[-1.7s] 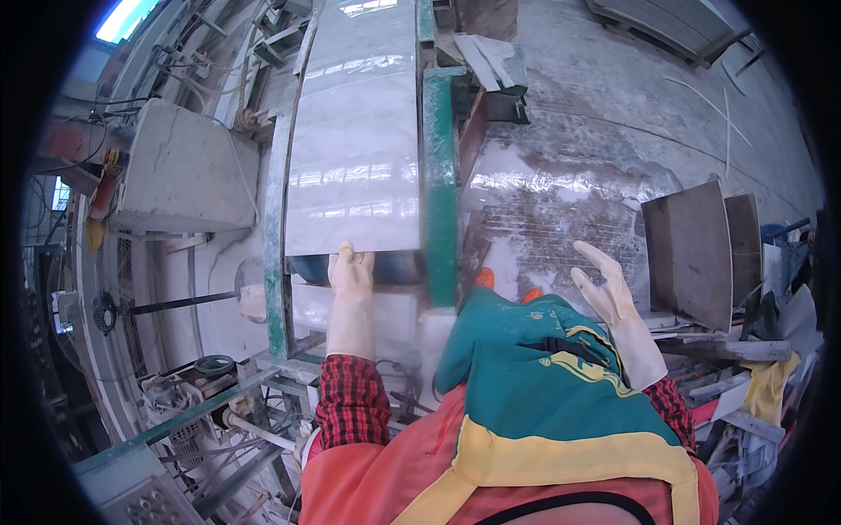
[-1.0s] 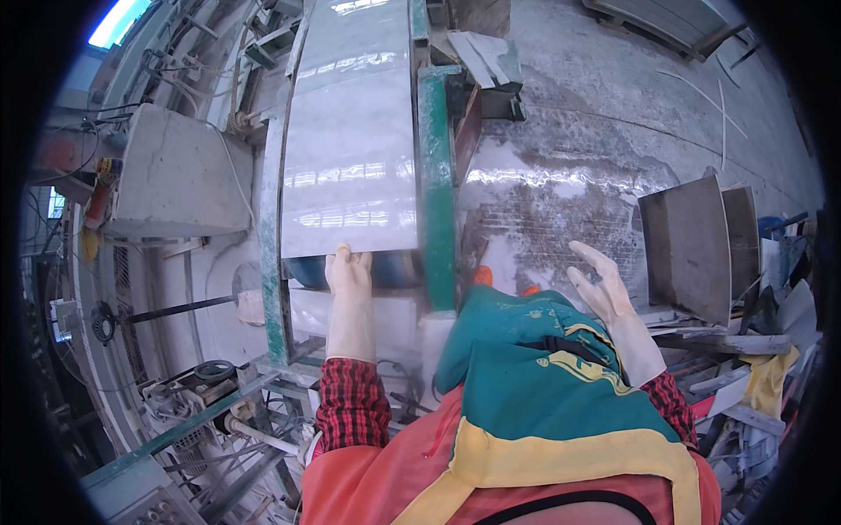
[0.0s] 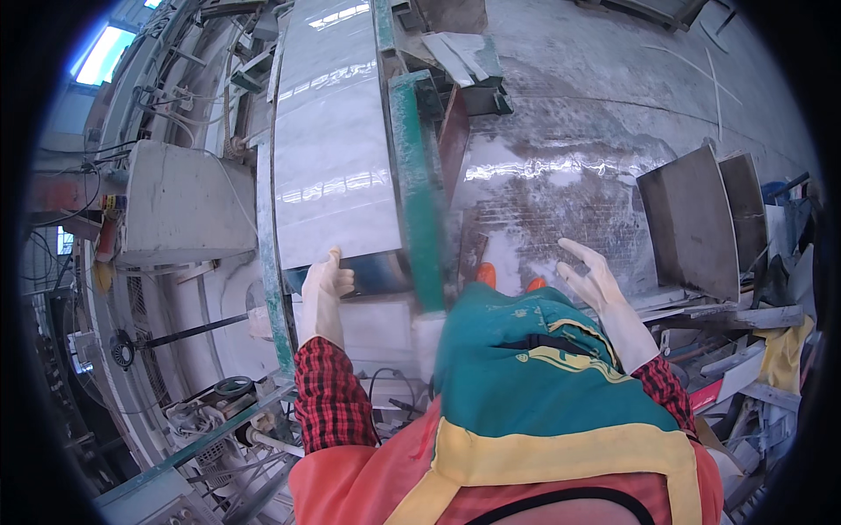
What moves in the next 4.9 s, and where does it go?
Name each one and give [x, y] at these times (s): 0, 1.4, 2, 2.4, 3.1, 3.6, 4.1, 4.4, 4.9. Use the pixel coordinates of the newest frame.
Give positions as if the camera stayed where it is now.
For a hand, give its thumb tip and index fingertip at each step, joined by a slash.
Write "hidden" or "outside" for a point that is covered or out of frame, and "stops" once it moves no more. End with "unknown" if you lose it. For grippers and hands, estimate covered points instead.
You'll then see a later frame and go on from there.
white marble tile: [338, 238] [337, 213] stops
left hand: [336, 247]/[345, 269] [416, 233]/[415, 248] [419, 234]/[419, 248] [420, 233]/[420, 249] [424, 234]/[425, 250] [425, 235]/[427, 251] stops
right hand: [565, 267]/[566, 243] [720, 370]/[726, 378] [715, 376]/[721, 382] [713, 378]/[720, 383] [711, 381]/[718, 385] [707, 382]/[715, 386] [702, 383]/[711, 388] [699, 384]/[708, 390] [690, 390]/[708, 399]

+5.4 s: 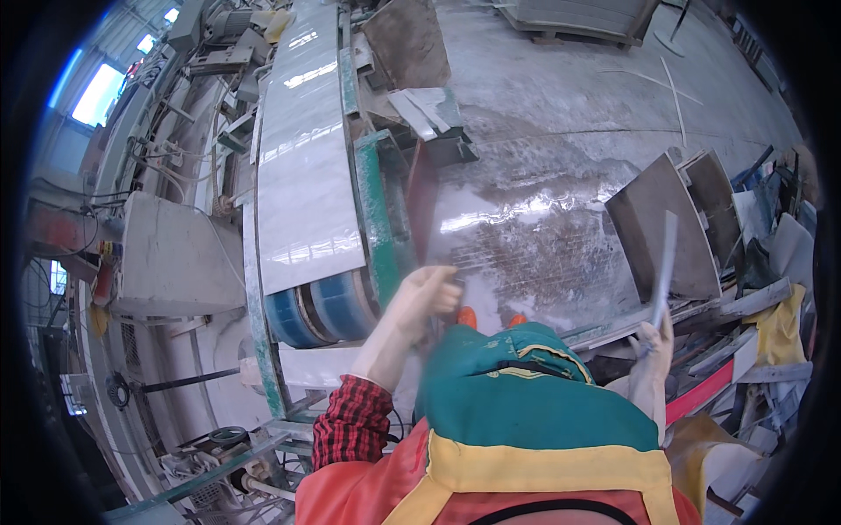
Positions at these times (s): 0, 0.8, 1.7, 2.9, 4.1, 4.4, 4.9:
white marble tile: [665, 269] [326, 302] [322, 295] [312, 273] stops
left hand: [441, 270]/[451, 275] [323, 319]/[319, 307] [316, 307]/[324, 312] [387, 277]/[390, 294] [397, 282]/[392, 292] [400, 289]/[398, 294] [407, 284]/[408, 289]
right hand: [644, 328]/[661, 304] [474, 297]/[455, 265] [529, 297]/[526, 272] [710, 376]/[721, 378] [711, 372]/[720, 375] [711, 364]/[720, 371] [715, 368]/[726, 375]

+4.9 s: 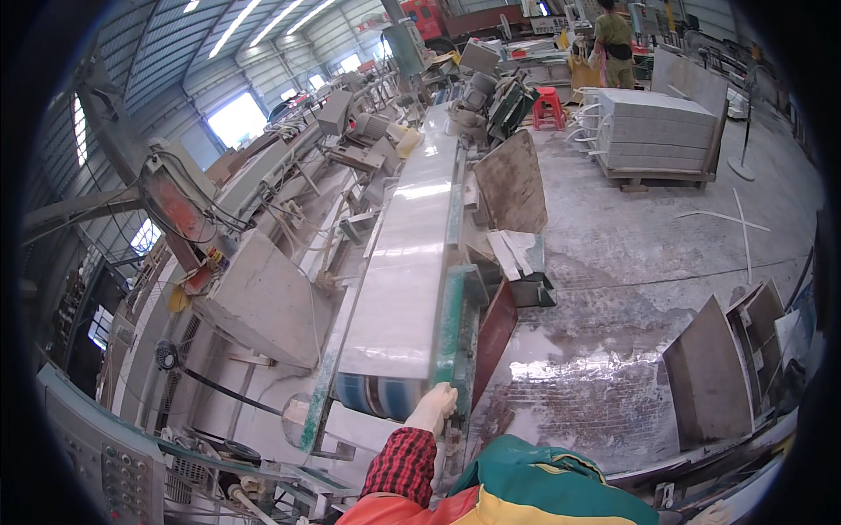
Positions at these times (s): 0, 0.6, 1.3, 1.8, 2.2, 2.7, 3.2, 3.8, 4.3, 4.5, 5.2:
white marble tile: [749, 496] [749, 496] [738, 507] [750, 495] [624, 381] [396, 377] [379, 382] [380, 376] stops
left hand: [457, 389]/[457, 394] [457, 392]/[454, 399] [461, 393]/[458, 401] [462, 392]/[462, 400] [493, 382]/[504, 382] [406, 386]/[410, 378] [380, 395]/[379, 392] [379, 391]/[376, 388] [377, 389]/[376, 388] stops
right hand: [726, 499]/[736, 504] [717, 507]/[726, 504] outside/[712, 515] [720, 498]/[731, 500] [611, 444]/[638, 404] [461, 407]/[446, 373] [556, 404]/[560, 376] [564, 414]/[570, 389] [558, 416]/[564, 393] stops

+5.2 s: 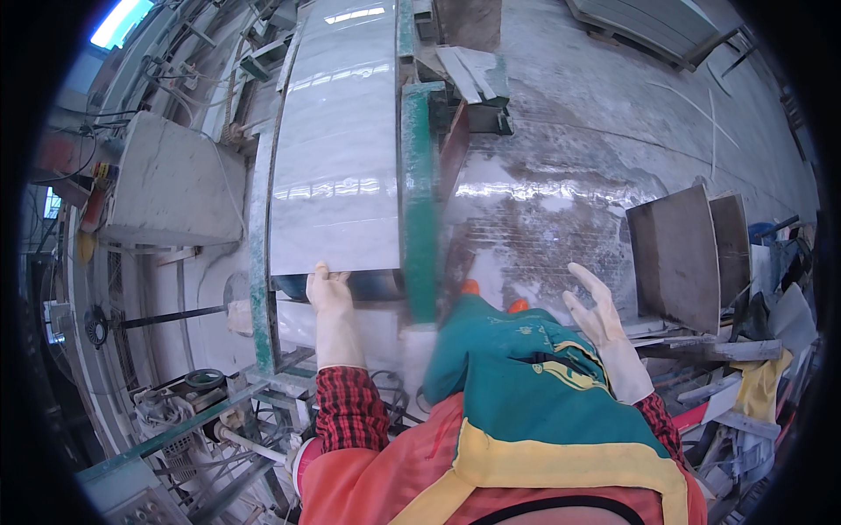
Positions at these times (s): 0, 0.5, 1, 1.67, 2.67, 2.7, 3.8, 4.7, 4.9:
white marble tile: [334, 249] [332, 242] [341, 223] stops
left hand: [320, 263]/[320, 259] [317, 256]/[328, 262] [379, 245]/[382, 262] [427, 242]/[427, 259] [417, 250]/[420, 275] [419, 249]/[421, 275] [426, 248]/[427, 274] stops
right hand: [570, 297]/[574, 268] [590, 303]/[596, 277] [699, 376]/[710, 376] [701, 401]/[698, 407] [694, 394]/[699, 402] [694, 396]/[699, 403] [689, 403]/[695, 409] [684, 406]/[691, 411] [682, 405]/[690, 411]

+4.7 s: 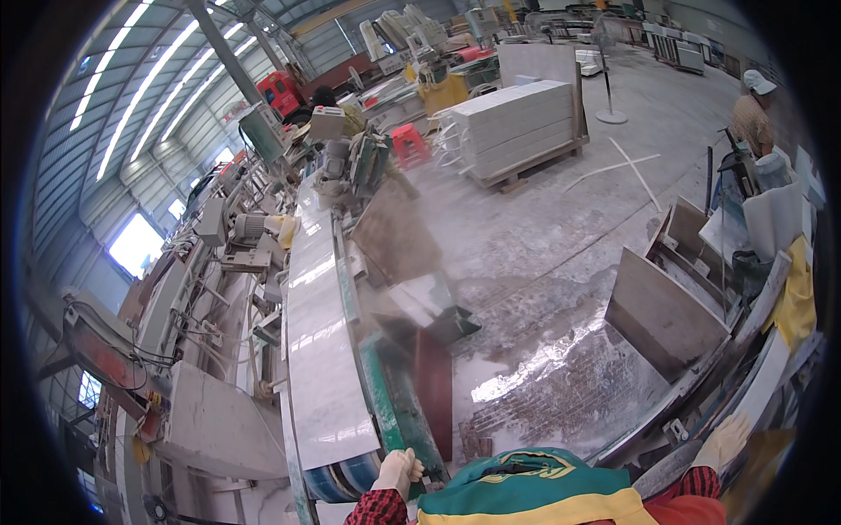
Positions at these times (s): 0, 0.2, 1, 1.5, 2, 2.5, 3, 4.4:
white marble tile: [760, 390] [760, 390] [760, 390] [760, 390] [750, 400] [753, 399] [746, 403] [338, 463]
left hand: [414, 448]/[420, 466] [412, 448]/[420, 464] [411, 449]/[420, 463] [411, 450]/[421, 465] [411, 450]/[420, 464] [414, 449]/[423, 463] [424, 439]/[438, 448] [342, 476]/[339, 472]
right hand: [734, 418]/[747, 412] [733, 420]/[746, 414] [728, 429]/[741, 423] [724, 433]/[738, 428] [720, 439]/[735, 433] [715, 447]/[740, 440] [719, 418]/[734, 402] [526, 433]/[523, 412]

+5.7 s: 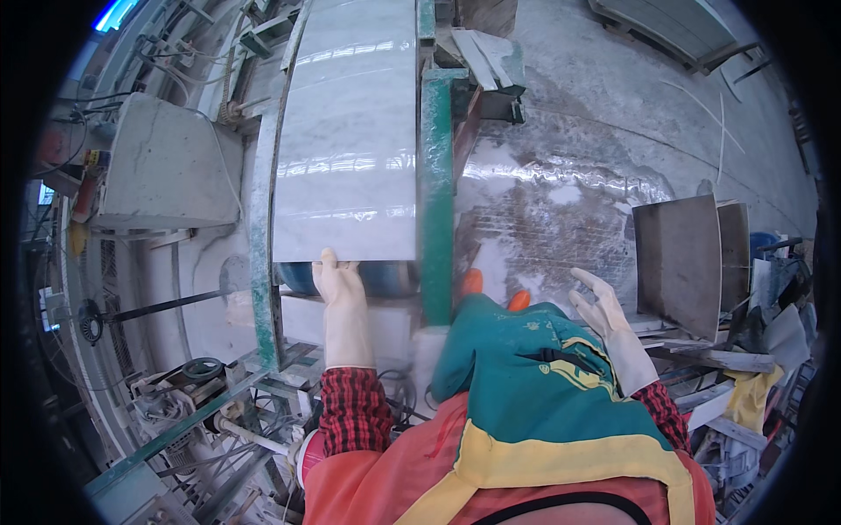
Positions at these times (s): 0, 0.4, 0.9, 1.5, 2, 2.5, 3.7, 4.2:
white marble tile: [344, 238] [346, 235] [364, 222] stops
left hand: [326, 250]/[322, 242] [326, 242]/[331, 251] [349, 225]/[352, 247] [434, 252]/[427, 268] [432, 254]/[426, 267] [432, 252]/[425, 265] [437, 254]/[433, 272] [440, 255]/[435, 272]
right hand: [573, 296]/[575, 271] [569, 302]/[571, 281] [601, 311]/[606, 294] [681, 416]/[687, 421] [680, 407]/[680, 416] [679, 408]/[684, 418] [671, 411]/[676, 420] [668, 412]/[674, 421]

